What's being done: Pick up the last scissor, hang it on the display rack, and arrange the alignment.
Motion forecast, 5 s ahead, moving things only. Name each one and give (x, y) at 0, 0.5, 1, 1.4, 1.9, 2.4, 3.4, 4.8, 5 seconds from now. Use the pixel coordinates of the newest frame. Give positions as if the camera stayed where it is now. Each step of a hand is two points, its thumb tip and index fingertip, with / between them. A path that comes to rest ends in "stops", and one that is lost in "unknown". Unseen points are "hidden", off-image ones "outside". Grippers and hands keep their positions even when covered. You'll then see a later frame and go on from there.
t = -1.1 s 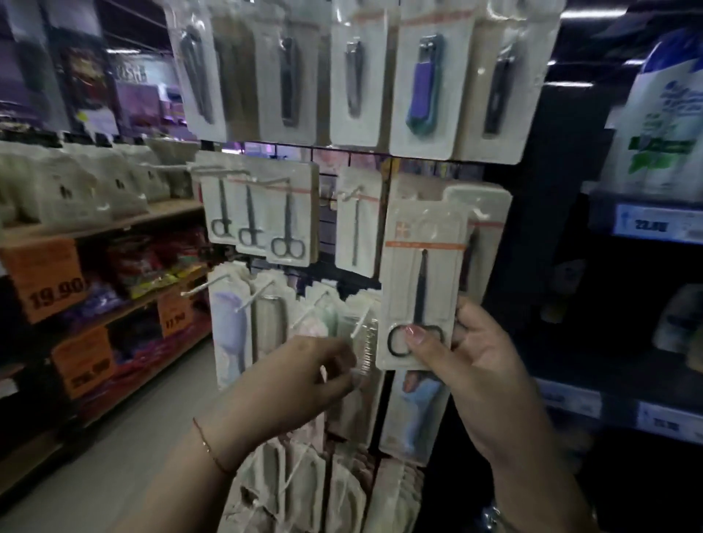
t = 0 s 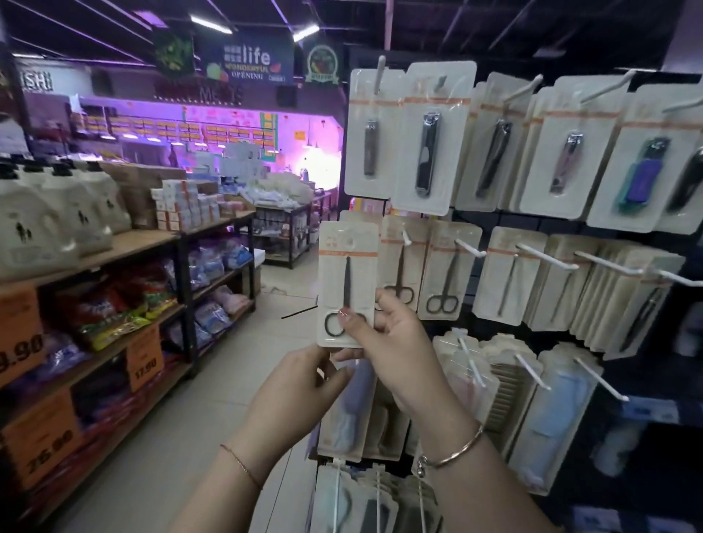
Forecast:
small scissors in white blister pack: (347, 284) (352, 278) (356, 268) (357, 261) (356, 259) (359, 259) (360, 259) (354, 263) (355, 263)
left hand: (350, 366)/(346, 367) (360, 360)/(370, 356) (357, 365)/(362, 366) (358, 365)/(360, 368) (355, 350)/(357, 351) (364, 274)/(340, 245) (348, 283)/(340, 262) (333, 284)/(337, 283) (334, 284)/(339, 282)
right hand: (339, 312)/(339, 294) (344, 302)/(344, 289) (351, 290)/(354, 288) (348, 278)/(356, 296) (440, 307)/(442, 304) (429, 292)/(448, 294) (453, 298)/(466, 281) (469, 301)/(469, 294) (468, 302)/(467, 295)

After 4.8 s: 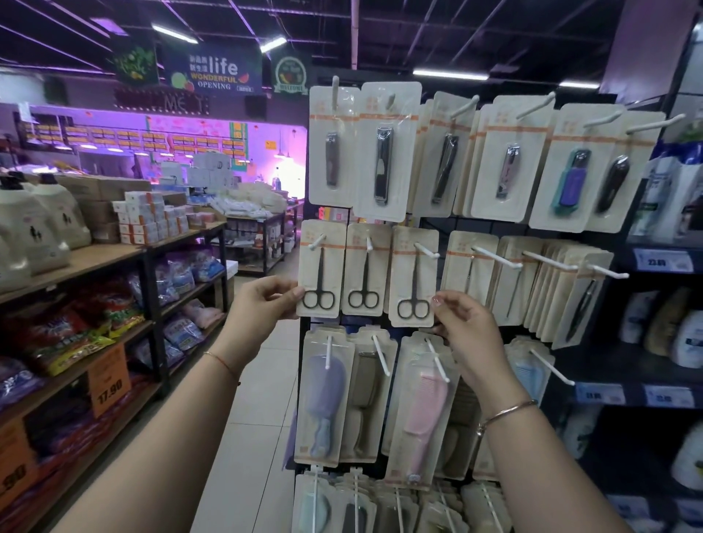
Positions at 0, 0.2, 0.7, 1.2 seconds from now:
left hand: (302, 291)/(305, 290) (303, 291)/(307, 289) (304, 289)/(304, 286) (302, 297)/(297, 304)

